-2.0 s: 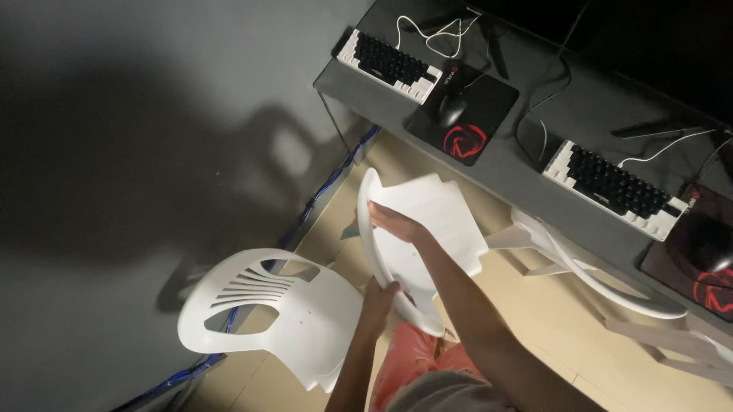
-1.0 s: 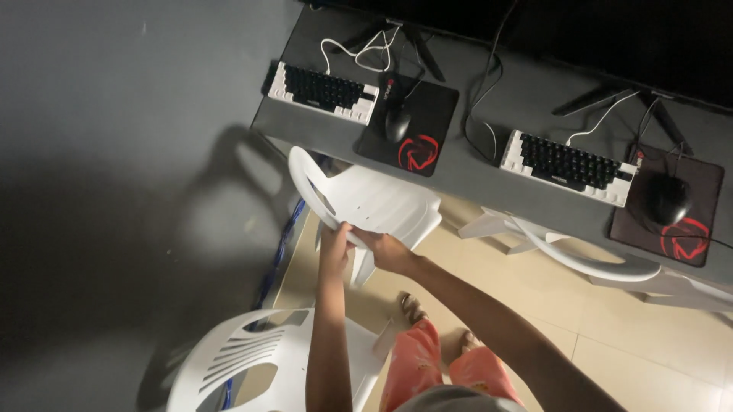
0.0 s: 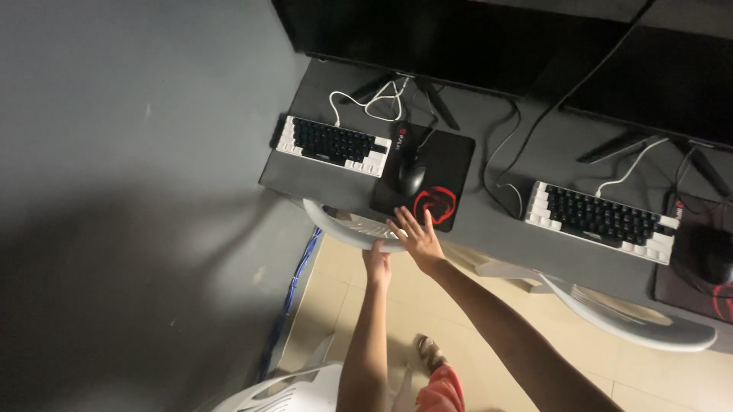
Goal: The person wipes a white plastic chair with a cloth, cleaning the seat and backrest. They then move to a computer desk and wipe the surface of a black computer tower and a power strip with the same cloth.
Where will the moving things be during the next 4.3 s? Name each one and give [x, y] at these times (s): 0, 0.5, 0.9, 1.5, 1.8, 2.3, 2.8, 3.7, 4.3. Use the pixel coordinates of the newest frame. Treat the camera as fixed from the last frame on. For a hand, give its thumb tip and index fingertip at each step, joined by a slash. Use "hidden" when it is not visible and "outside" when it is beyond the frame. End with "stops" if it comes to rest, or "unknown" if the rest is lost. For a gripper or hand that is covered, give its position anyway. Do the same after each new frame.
white plastic chair: [355, 227] outside stops
left hand: [382, 239]/[375, 229] [382, 257]/[377, 249] [351, 352]/[348, 335] outside outside outside outside outside outside
right hand: [409, 240]/[388, 217] [399, 273]/[386, 243] [359, 368]/[336, 340] outside outside outside outside outside outside

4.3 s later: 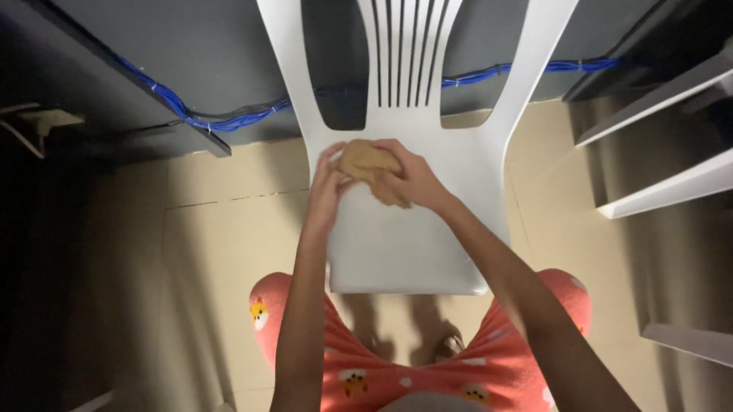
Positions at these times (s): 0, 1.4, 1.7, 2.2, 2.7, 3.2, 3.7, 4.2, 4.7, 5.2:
tan cloth: [371, 168] [339, 169] [344, 160] [368, 273] [398, 147] [418, 230] [415, 216] [489, 181] [482, 244] [411, 254]
left hand: [338, 169]/[342, 147] [307, 190]/[313, 175] [294, 190]/[302, 173] [324, 195]/[332, 178] [376, 212]/[367, 189] [390, 222]/[383, 201] [400, 224]/[392, 196] [444, 249]/[438, 221] [439, 245]/[435, 218] [395, 227]/[394, 209]
right hand: [382, 174]/[377, 139] [330, 180]/[327, 151] [333, 165]/[343, 134] [363, 287]/[346, 255] [381, 150]/[386, 117] [413, 244]/[396, 226] [394, 227]/[387, 195] [484, 193]/[475, 164] [479, 253]/[475, 221] [394, 257]/[384, 228]

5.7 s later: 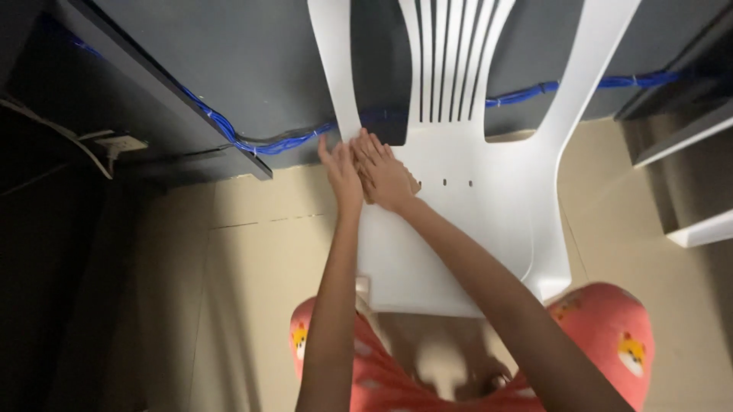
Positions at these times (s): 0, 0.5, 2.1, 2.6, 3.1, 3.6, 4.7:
tan cloth: [384, 177] [327, 22] outside outside outside outside outside
left hand: [344, 146]/[325, 134] [334, 139]/[336, 130] outside outside outside outside outside
right hand: [361, 177]/[352, 142] [329, 20]/outside outside outside outside outside outside

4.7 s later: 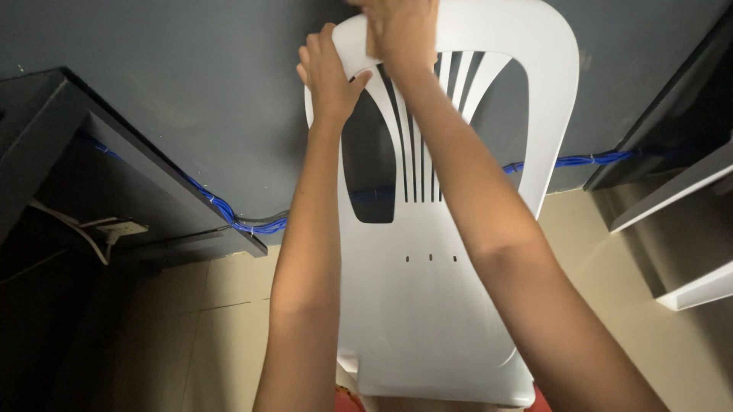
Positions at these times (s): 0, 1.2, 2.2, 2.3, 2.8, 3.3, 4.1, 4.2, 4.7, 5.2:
tan cloth: [380, 34] [470, 23] [492, 198] [459, 189] [407, 130] [422, 145] [429, 191] [428, 197] [428, 219] [453, 231]
left hand: [370, 76]/[331, 24] [371, 80]/[338, 25] [419, 221]/[391, 198] [420, 223]/[391, 199] [411, 217]/[393, 199] [415, 216]/[392, 198] [409, 216]/[390, 200] [409, 216]/[390, 200] [409, 217]/[390, 201] [420, 224]/[414, 210]
right hand: [367, 8]/[370, 0] [467, 34]/outside [504, 213]/[478, 196] [477, 207]/[452, 181] [409, 136]/[394, 114] [420, 147]/[407, 131] [435, 202]/[417, 181] [434, 215]/[416, 195] [409, 236]/[391, 214] [462, 246]/[445, 219]

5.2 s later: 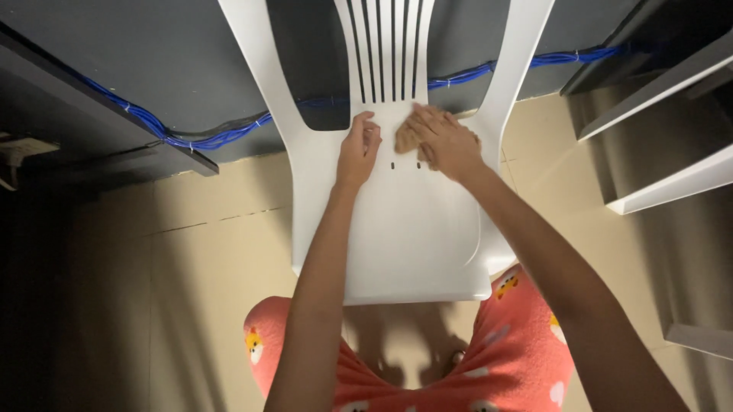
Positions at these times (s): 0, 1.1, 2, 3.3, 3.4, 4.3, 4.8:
white plastic chair: [392, 135] [392, 135] [392, 135] [392, 135] [392, 135] [396, 140] [341, 189]
tan cloth: [415, 137] [361, 173] outside outside stops
left hand: [377, 129]/[370, 112] [352, 180]/[347, 157] outside outside outside outside/[470, 14] outside
right hand: [424, 154]/[405, 123] [362, 184]/[357, 148] outside outside outside/[16, 130] outside outside

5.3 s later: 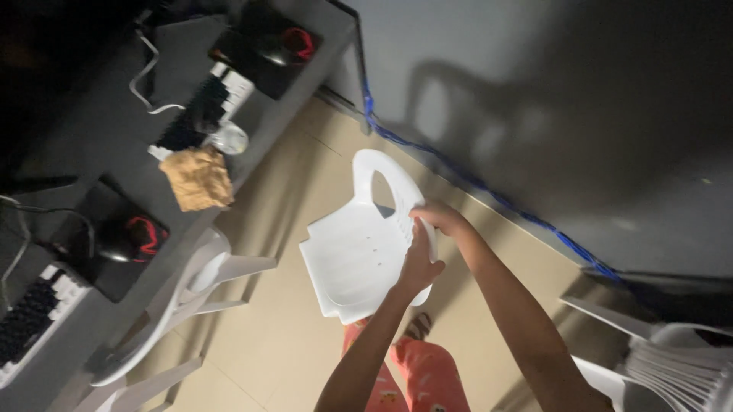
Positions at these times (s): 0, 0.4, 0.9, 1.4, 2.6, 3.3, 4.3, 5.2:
white plastic chair: [376, 238] [323, 196] [278, 141] [254, 122] [213, 112] stops
tan cloth: [197, 179] [197, 179] [197, 179] [197, 179] [183, 184] [184, 175] [207, 212] [231, 180]
left hand: [441, 261]/[410, 215] [349, 236]/[334, 185] [276, 187]/[286, 152] [246, 166]/[258, 134] [182, 177]/[160, 173] [164, 183]/[158, 180] [148, 216]/[154, 202] [142, 214]/[149, 202]
right hand: [410, 213]/[408, 213] [342, 181]/[343, 176] [300, 151]/[306, 148] [278, 140]/[279, 139] [210, 181]/[206, 175] [203, 187]/[186, 171] [168, 188]/[160, 176] [234, 116]/[228, 123]

